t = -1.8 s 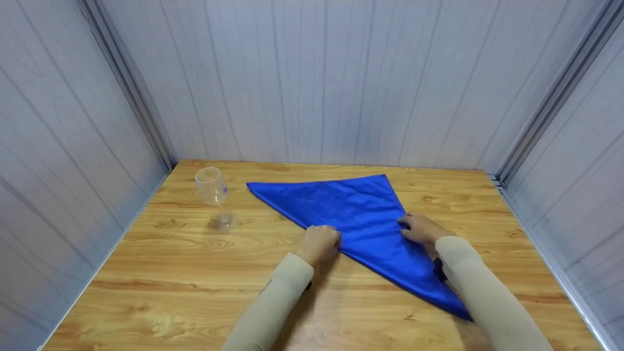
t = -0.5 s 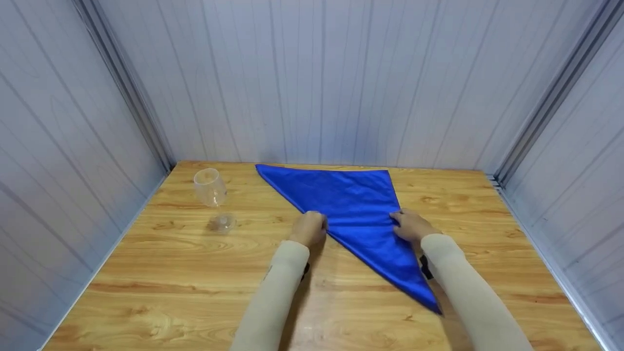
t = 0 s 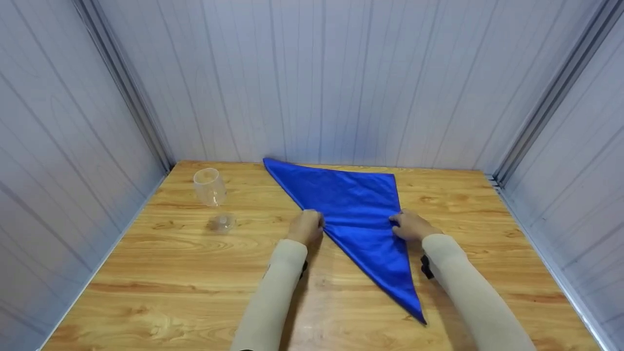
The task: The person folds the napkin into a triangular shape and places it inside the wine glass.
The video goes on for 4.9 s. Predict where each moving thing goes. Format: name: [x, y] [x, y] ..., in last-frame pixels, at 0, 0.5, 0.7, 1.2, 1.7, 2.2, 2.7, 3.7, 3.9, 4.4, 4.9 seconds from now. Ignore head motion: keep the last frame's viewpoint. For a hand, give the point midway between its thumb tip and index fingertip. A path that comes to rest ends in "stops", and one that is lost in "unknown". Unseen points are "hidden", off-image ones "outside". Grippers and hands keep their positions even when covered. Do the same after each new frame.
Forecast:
blue satin napkin: [358, 214] [358, 215] [358, 215] [357, 218] [355, 219] [355, 221] [355, 221] [352, 223] [352, 222] [353, 223] [356, 227]
left hand: [318, 225] [316, 224] [318, 223] [323, 225] [319, 224] [344, 246] [345, 243] [340, 245] stops
right hand: [388, 221] [390, 230] [391, 229] [390, 229] [387, 233] [386, 232] [383, 235] [391, 213] [394, 210] [397, 214] [404, 224]

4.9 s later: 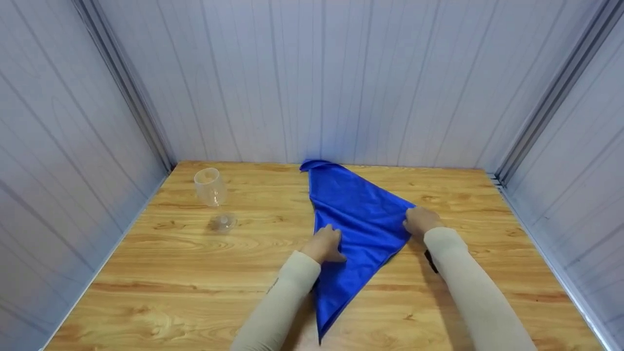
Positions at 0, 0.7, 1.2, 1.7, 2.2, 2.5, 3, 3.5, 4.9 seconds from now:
left hand: [338, 246] [333, 248] [331, 247] [326, 245] [323, 240] [322, 239] [322, 231] stops
right hand: [405, 223] [411, 223] [411, 225] [410, 231] [412, 235] [409, 238] [406, 248] [403, 252] [387, 213]

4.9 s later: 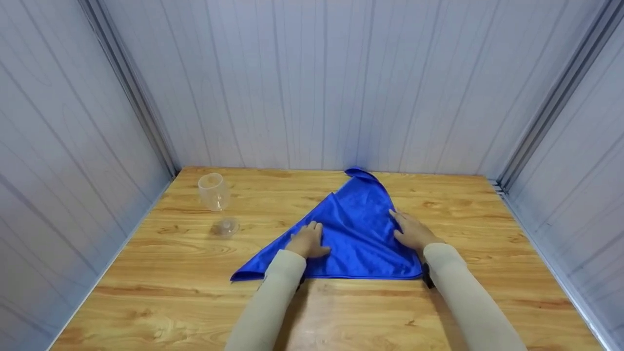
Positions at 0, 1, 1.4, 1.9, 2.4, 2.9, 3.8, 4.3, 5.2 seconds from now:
right hand: [388, 218] [393, 225] [397, 235] [398, 232] [403, 232] [402, 233] [403, 240] [399, 249] [403, 238]

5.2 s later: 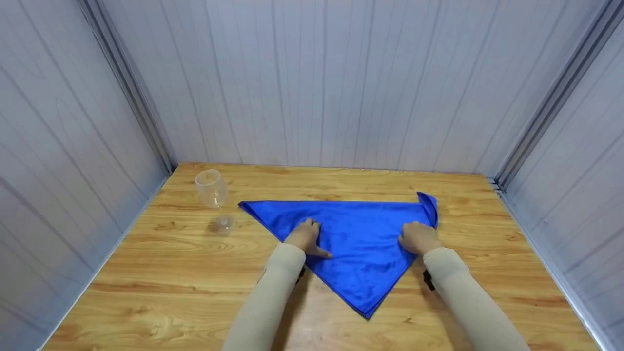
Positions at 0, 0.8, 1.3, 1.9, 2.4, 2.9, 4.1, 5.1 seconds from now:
left hand: [322, 238] [322, 238] [322, 238] [322, 236] [322, 235] [320, 236] [339, 278] [346, 308]
right hand: [401, 236] [419, 221] [427, 221] [428, 225] [429, 225] [427, 224] [367, 269] [363, 309]

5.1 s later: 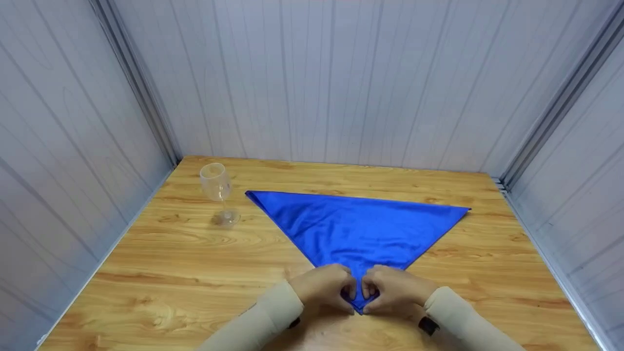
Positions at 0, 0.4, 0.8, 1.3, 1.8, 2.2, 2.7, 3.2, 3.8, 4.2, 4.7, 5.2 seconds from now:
left hand: [348, 304] [350, 306] [353, 303] [357, 296] [351, 294] [350, 290] [352, 298] [349, 289] [347, 285] [348, 281] stops
right hand: [364, 305] [364, 303] [364, 302] [362, 299] [363, 293] [363, 292] [362, 291] [359, 292] [359, 287] [360, 283] [361, 281] [358, 278]

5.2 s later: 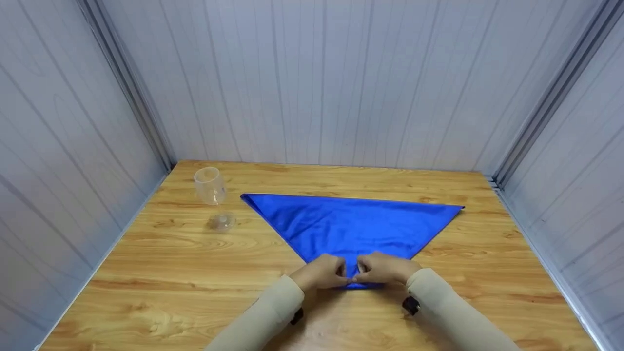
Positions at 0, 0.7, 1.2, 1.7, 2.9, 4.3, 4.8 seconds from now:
left hand: [343, 278] [342, 287] [344, 277] [344, 276] [335, 269] [343, 271] [340, 262]
right hand: [355, 278] [358, 277] [358, 276] [362, 277] [365, 271] [368, 268] [366, 265]

